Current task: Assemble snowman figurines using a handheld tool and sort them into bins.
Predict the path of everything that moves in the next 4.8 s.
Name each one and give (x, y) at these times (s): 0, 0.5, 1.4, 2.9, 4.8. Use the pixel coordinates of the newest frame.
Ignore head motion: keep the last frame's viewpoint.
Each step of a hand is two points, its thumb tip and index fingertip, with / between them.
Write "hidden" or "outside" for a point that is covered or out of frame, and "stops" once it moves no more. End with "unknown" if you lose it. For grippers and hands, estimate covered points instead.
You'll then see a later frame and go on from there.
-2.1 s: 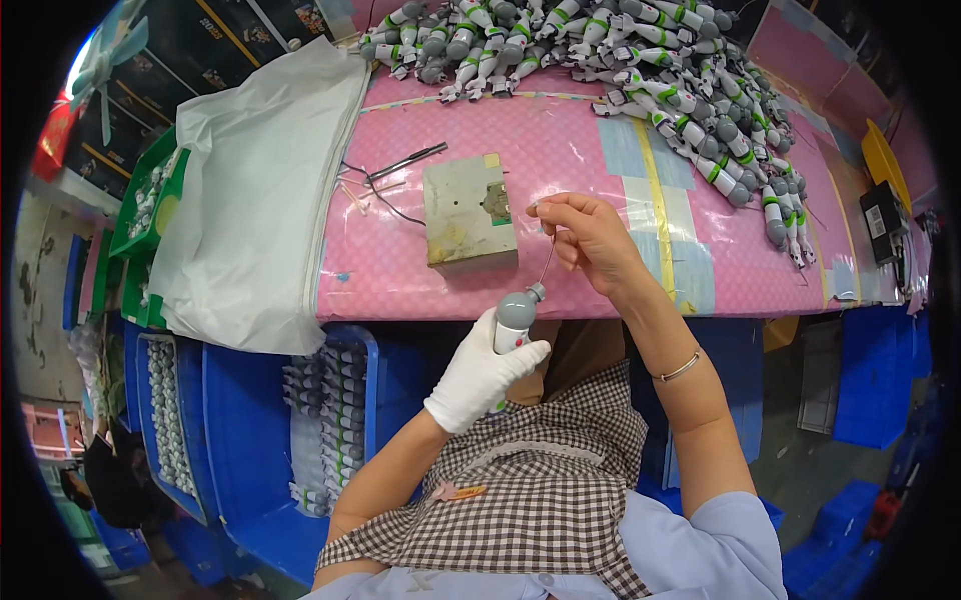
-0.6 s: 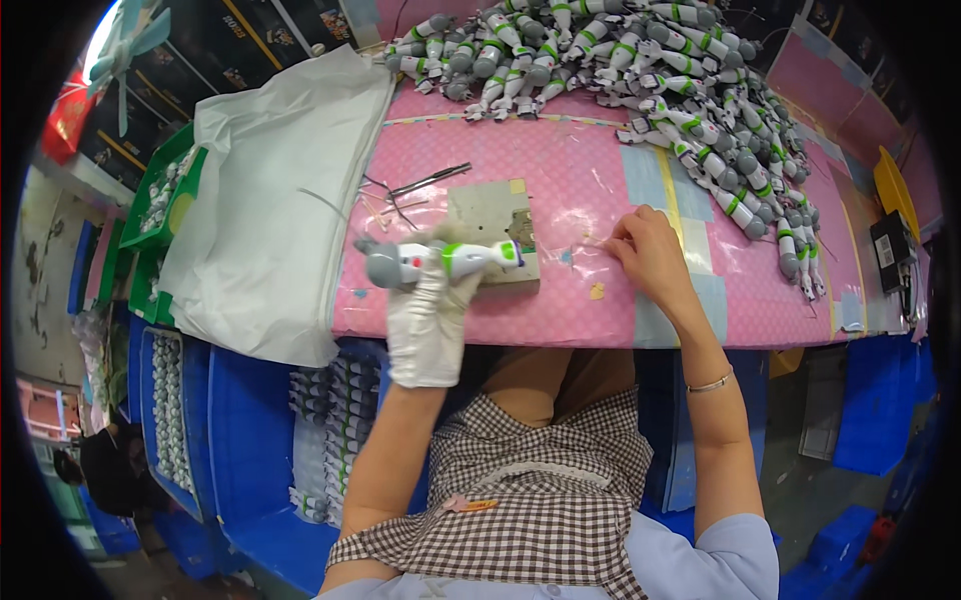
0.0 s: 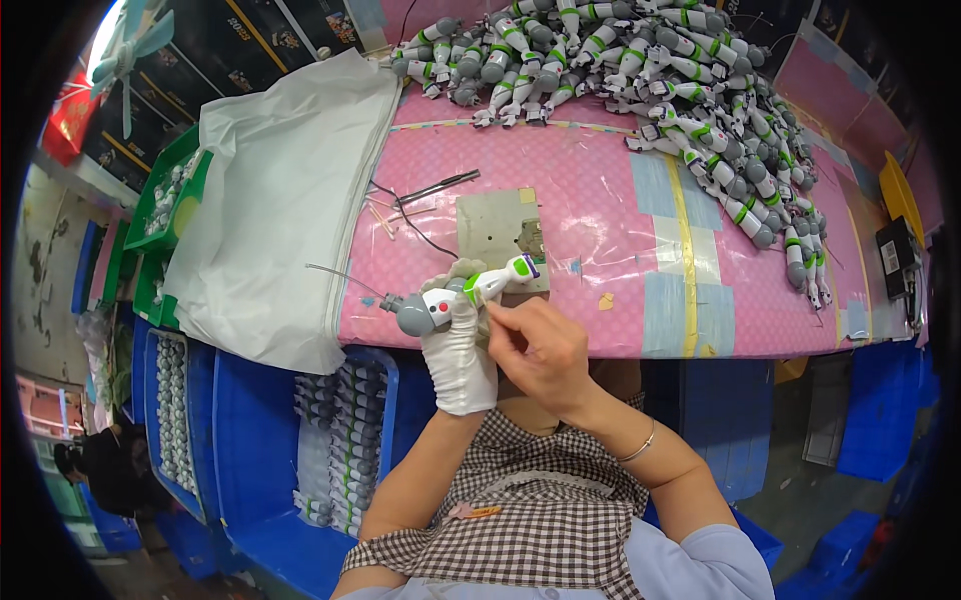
white, grey and green figurine: (463, 295) (468, 296) (472, 301) (391, 314) (434, 307)
wooden cotton swab: (485, 301) (535, 284) (533, 285) (599, 253) (598, 255)
left hand: (461, 294)/(453, 279) (467, 302)/(451, 277) (476, 309)/(456, 281) (344, 284)/(407, 244) (364, 279)/(428, 256)
right hand: (503, 317)/(498, 301) (548, 307)/(550, 296) (547, 304)/(545, 296) (610, 267)/(609, 259) (612, 268)/(610, 260)

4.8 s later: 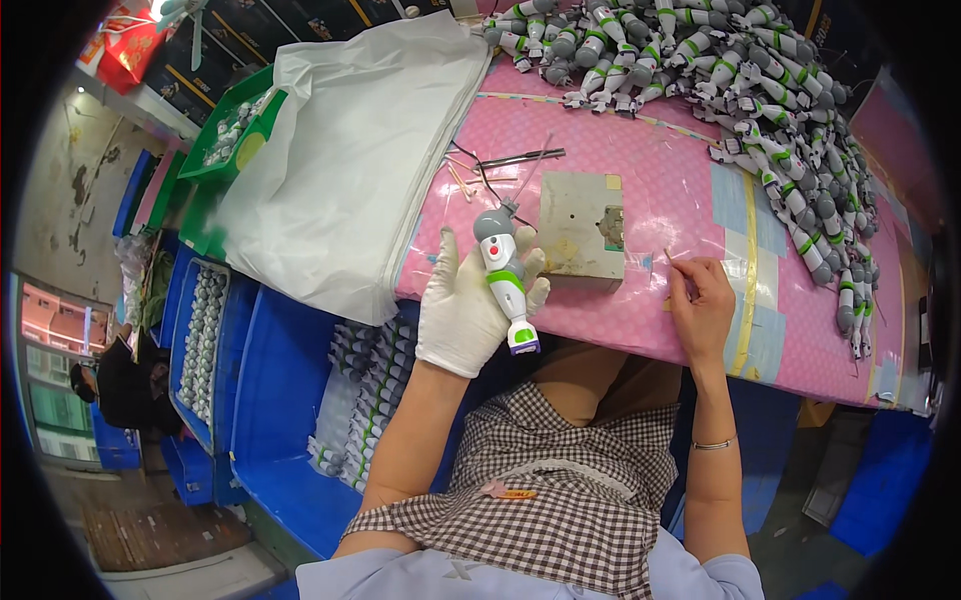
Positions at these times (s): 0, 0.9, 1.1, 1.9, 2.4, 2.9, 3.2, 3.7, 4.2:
white, grey and green figurine: (505, 276) (504, 278) (506, 276) (437, 274) (439, 277) (465, 292) (598, 318) (623, 319) (453, 211)
wooden cotton swab: (668, 256) (669, 257) (674, 260) (666, 263) (663, 265) (694, 262) (703, 257) (669, 307) (683, 229)
left hand: (438, 235)/(506, 223) (432, 238)/(503, 222) (450, 242)/(503, 221) (435, 289)/(408, 251) (446, 297)/(411, 256) (460, 302)/(443, 266) (630, 333)/(609, 288) (648, 332)/(627, 306) (484, 211)/(454, 194)
right hand: (679, 272)/(679, 264) (680, 272)/(680, 264) (687, 270)/(690, 264) (678, 273)/(684, 273) (677, 271)/(685, 271) (701, 268)/(707, 267) (702, 276)/(703, 262) (678, 321)/(679, 308) (688, 236)/(686, 227)

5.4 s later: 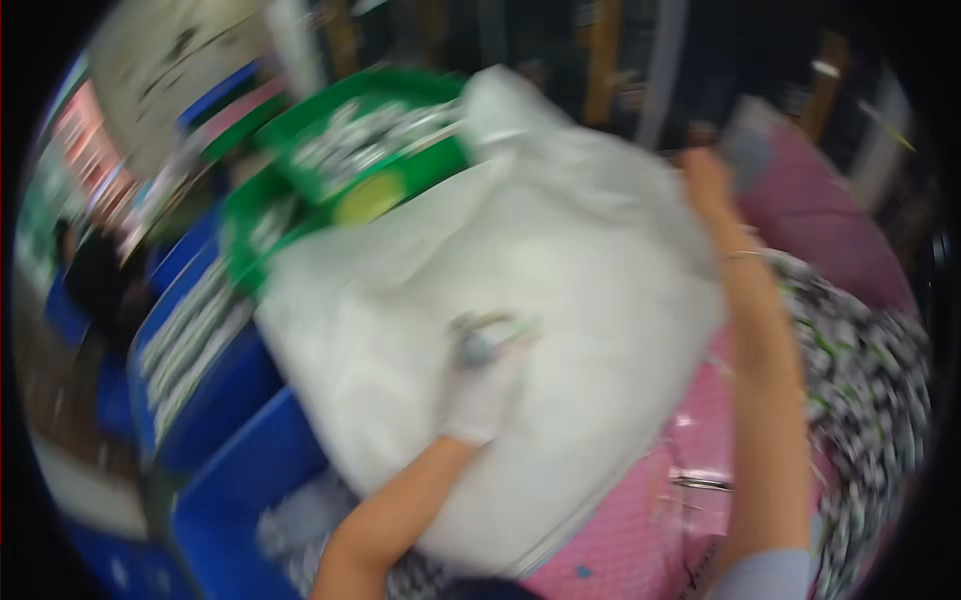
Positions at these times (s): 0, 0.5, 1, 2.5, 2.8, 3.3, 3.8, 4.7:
white, grey and green figurine: (493, 337) (504, 315) (515, 295) outside stops
left hand: (532, 334)/(523, 332) (536, 296)/(524, 291) (551, 321)/(536, 300) outside stops

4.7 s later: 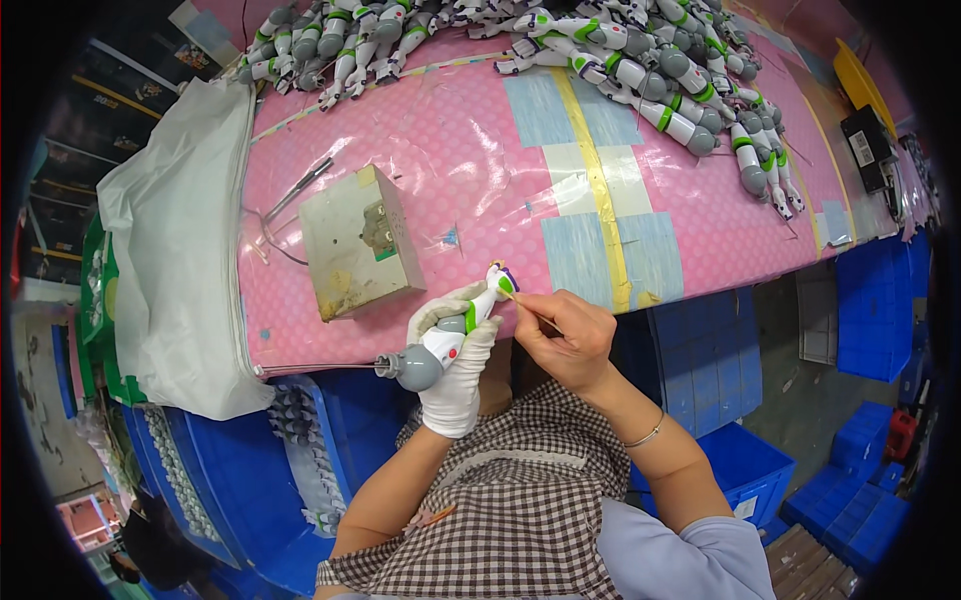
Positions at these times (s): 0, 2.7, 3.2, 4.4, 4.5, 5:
white, grey and green figurine: (456, 325) (265, 394) (266, 346) (416, 341) (404, 324) (377, 320)
wooden cotton swab: (532, 310) hidden (439, 220) stops
left hand: (495, 326)/(457, 302) (267, 401)/(252, 381) (228, 351)/(244, 297) (445, 355)/(428, 330) (430, 336)/(424, 317) (346, 294)/(380, 283)
right hand: (524, 304)/(525, 297) (264, 333)/(283, 351) (338, 386)/(308, 341) (443, 211)/(429, 221) (428, 214)/(431, 213) (411, 223)/(422, 244)

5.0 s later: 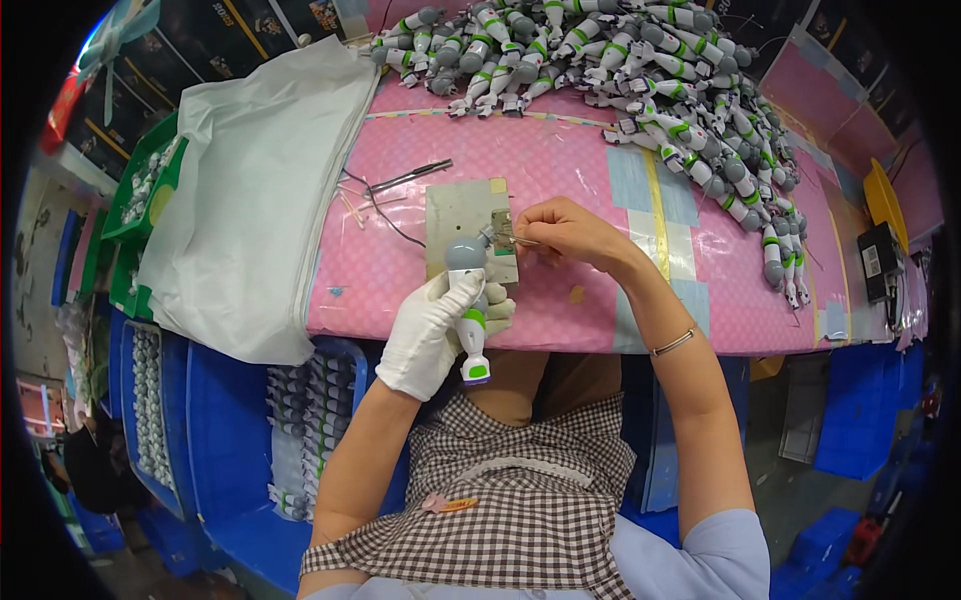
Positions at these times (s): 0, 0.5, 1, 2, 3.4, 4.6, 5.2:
white, grey and green figurine: (470, 304) (474, 307) (253, 444) hidden hidden hidden hidden
white, grey and green figurine: hidden hidden hidden (522, 28) (426, 297) (493, 373) (473, 306)
left hand: (467, 269)/(488, 273) (469, 270)/(495, 278) (267, 441)/(258, 431) (268, 434)/(257, 430) (393, 264)/(442, 237) (504, 351)/(511, 347) (460, 267)/(490, 270)
right hand: (519, 235)/(521, 255) (544, 204)/(545, 226) (585, 143)/(573, 134) (514, 51)/(529, 31) (540, 329)/(528, 322) (587, 241)/(565, 237) (523, 233)/(525, 253)

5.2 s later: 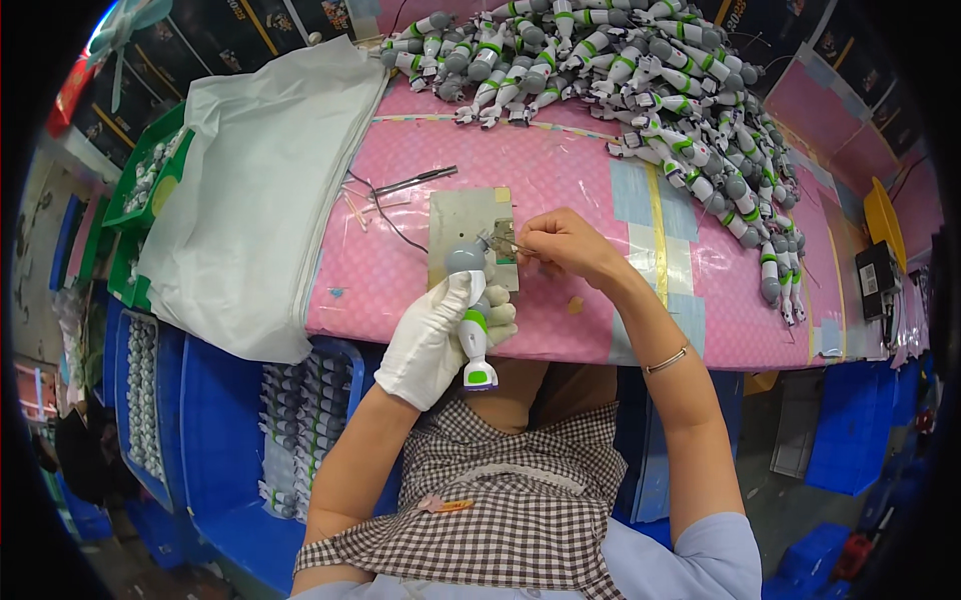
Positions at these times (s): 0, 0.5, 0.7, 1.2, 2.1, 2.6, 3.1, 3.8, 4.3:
white, grey and green figurine: (471, 312) (464, 315) (345, 339) (258, 455) hidden hidden hidden hidden hidden
white, grey and green figurine: hidden hidden hidden hidden (464, 264) (471, 361) (459, 278) (465, 279) (468, 277)
wooden cotton swab: (584, 249) (584, 249) (584, 249) (584, 249) (584, 249) (584, 249) (509, 272) (479, 277) (487, 264)
left hand: (462, 274)/(490, 278) (449, 279)/(481, 286) (329, 317)/(348, 309) (264, 457)/(262, 447) (230, 402)/(223, 391) (448, 399)/(447, 345) (457, 314)/(429, 278) (459, 310)/(438, 271) (461, 310)/(439, 272)
right hand: (524, 242)/(525, 262) (547, 179)/(540, 192) (522, 112)/(524, 113) (562, 70)/(562, 69) (479, 311)/(491, 269) (549, 313)/(544, 294) (524, 285)/(520, 270) (492, 297)/(484, 283) (500, 283)/(494, 271)

